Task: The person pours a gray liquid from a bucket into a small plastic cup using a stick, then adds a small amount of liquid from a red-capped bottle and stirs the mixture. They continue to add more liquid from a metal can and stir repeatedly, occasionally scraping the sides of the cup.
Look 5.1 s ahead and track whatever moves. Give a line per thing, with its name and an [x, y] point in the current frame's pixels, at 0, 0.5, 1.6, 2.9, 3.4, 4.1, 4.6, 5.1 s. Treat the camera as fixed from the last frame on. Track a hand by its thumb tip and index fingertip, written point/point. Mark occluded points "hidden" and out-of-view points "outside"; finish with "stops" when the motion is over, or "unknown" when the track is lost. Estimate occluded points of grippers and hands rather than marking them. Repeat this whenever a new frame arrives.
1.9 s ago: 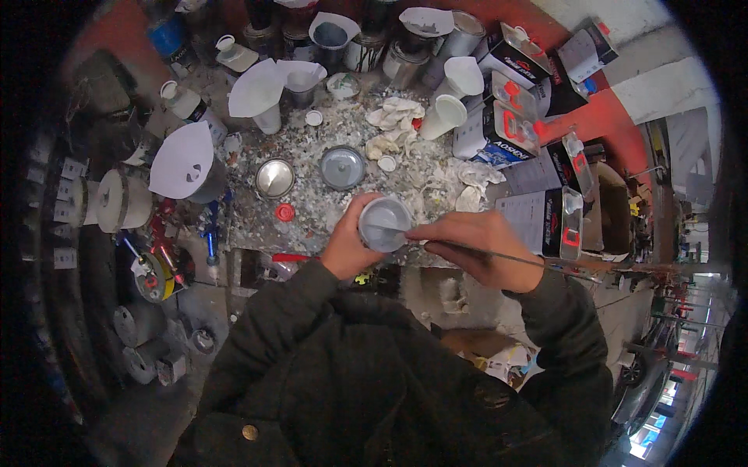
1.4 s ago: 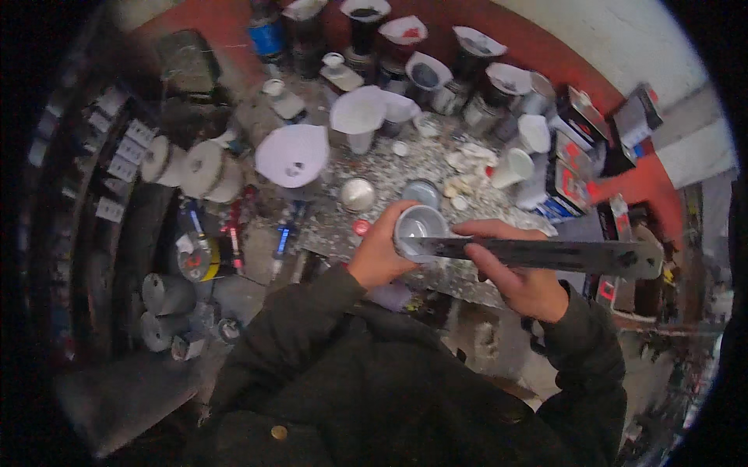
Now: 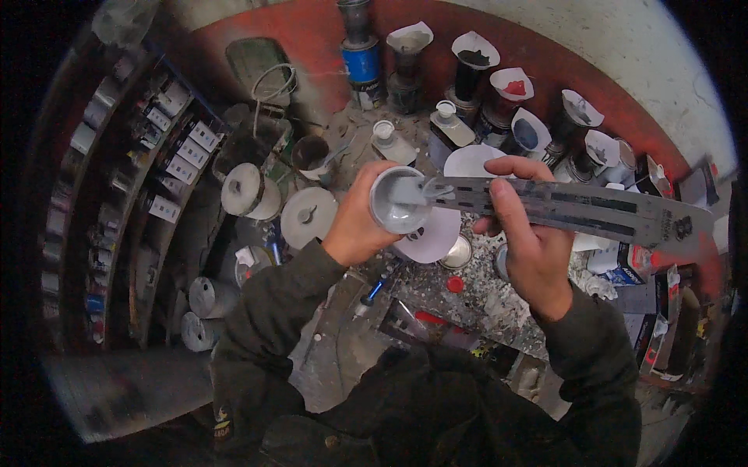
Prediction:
small plastic cup of gray paint: [401, 200] [399, 197] [378, 180] [527, 319] [548, 307] [540, 303] [542, 305] [552, 315]
long slotted mixing stick: [555, 205] [547, 209] [560, 213] [608, 242] [606, 219] [579, 213] [586, 218] [609, 239]
rectangular metal can with red handle and open spout: [643, 318] [643, 318] [643, 318] [643, 318] [643, 318] [652, 340] [641, 334] [612, 331]
left hand: [408, 229]/[399, 169] [406, 225]/[396, 167] [391, 212]/[376, 150] [523, 352]/[527, 286] [554, 331]/[551, 280] [545, 326]/[535, 279] [545, 324]/[538, 280] [553, 332]/[549, 291]
right hand: [492, 187]/[485, 167] [480, 195]/[466, 182] [573, 206]/[560, 186] [590, 277]/[594, 244] [608, 373]/[626, 383] [629, 348]/[658, 351] [596, 388]/[647, 343] [594, 390]/[644, 329]

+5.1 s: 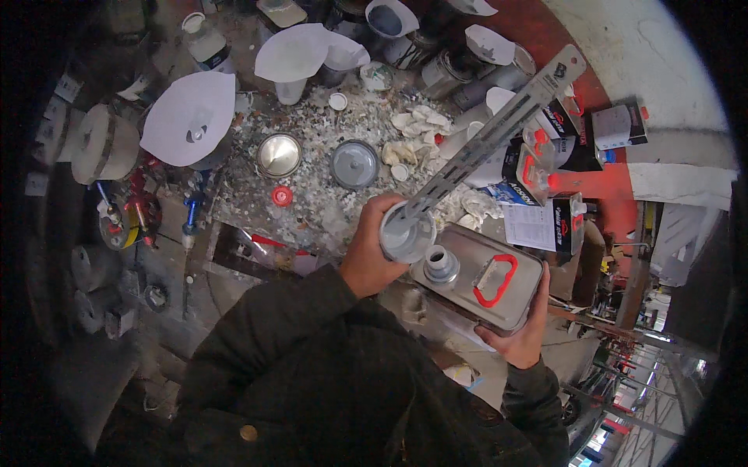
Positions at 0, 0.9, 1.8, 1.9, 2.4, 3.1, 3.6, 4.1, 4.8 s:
small plastic cup of gray paint: [407, 232] [412, 235] [414, 233] [414, 234] [415, 234] [416, 238] [412, 236] [351, 228] [370, 242]
long slotted mixing stick: [489, 138] [497, 150] [498, 147] [498, 147] [495, 144] [499, 150] [493, 141] [394, 107] [427, 124]
rectangular metal can with red handle and open spout: [479, 284] [450, 258] [439, 244] [439, 244] [470, 253] [483, 263] [494, 263] [562, 286] [559, 283]
left hand: [411, 254]/[399, 200] [417, 253]/[406, 204] [420, 255]/[406, 205] [420, 255]/[406, 204] [417, 257]/[407, 205] [420, 260]/[409, 209] [415, 258]/[406, 206] [362, 252]/[343, 193] [379, 267]/[370, 207]
right hand: [480, 330]/[545, 260] [494, 327]/[548, 252] [492, 327]/[546, 250] [491, 327]/[546, 250] [486, 330]/[541, 255] [487, 333]/[541, 260] [487, 332]/[548, 263] [530, 296]/[568, 304] [533, 313]/[552, 328]

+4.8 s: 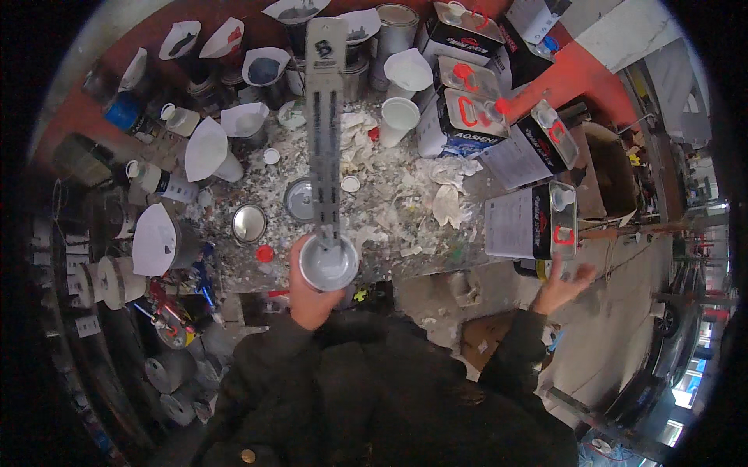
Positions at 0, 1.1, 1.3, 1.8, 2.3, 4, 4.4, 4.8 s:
small plastic cup of gray paint: [328, 263] [336, 243] [338, 238] [341, 234] [345, 237] [339, 225] [337, 226] [326, 225]
long slotted mixing stick: [325, 138] [428, 265] [437, 236] [428, 195] [433, 247] [413, 197] [415, 236] [432, 210]
left hand: [347, 280]/[315, 234] [354, 266]/[321, 216] [358, 259]/[322, 214] [362, 253]/[325, 210] [358, 266]/[337, 210] [354, 248]/[323, 200] [353, 248]/[320, 200] [352, 243]/[306, 201]
right hand: [557, 254]/[588, 261] [362, 270]/[335, 253] [364, 247]/[357, 232] [360, 214]/[361, 201] [359, 249]/[330, 237] [358, 226]/[345, 207] [361, 243]/[329, 233] [367, 213]/[366, 186]

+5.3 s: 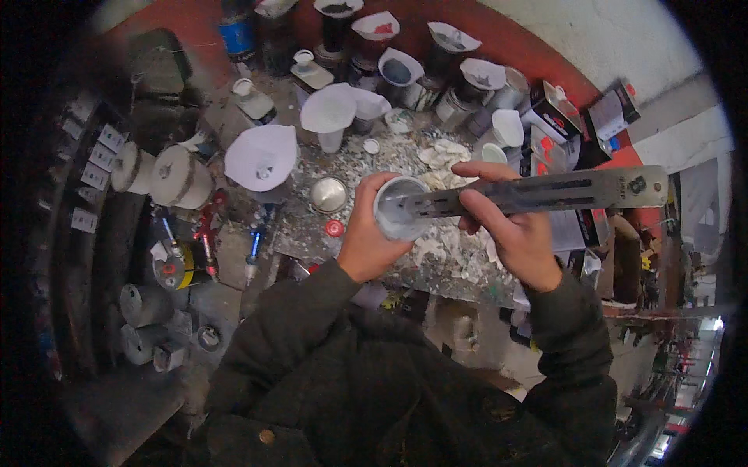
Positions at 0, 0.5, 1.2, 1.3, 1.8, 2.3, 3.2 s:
small plastic cup of gray paint: [403, 208] [276, 119] [242, 118] [242, 119] [242, 124] [231, 133] [214, 133]
long slotted mixing stick: [528, 195] [474, 92] [361, 71] [351, 84] [359, 84] [381, 80] [396, 119]
left hand: [412, 232]/[393, 175] [297, 156]/[268, 85] [257, 146]/[232, 91] [260, 146]/[232, 92] [257, 152]/[230, 98] [230, 161]/[229, 109] [220, 148]/[246, 121]
right hand: [464, 198]/[456, 168] [314, 102]/[286, 73] [259, 93]/[251, 84] [258, 100]/[252, 92] [270, 96]/[262, 89] [358, 65]/[352, 61] [353, 108]/[347, 104]

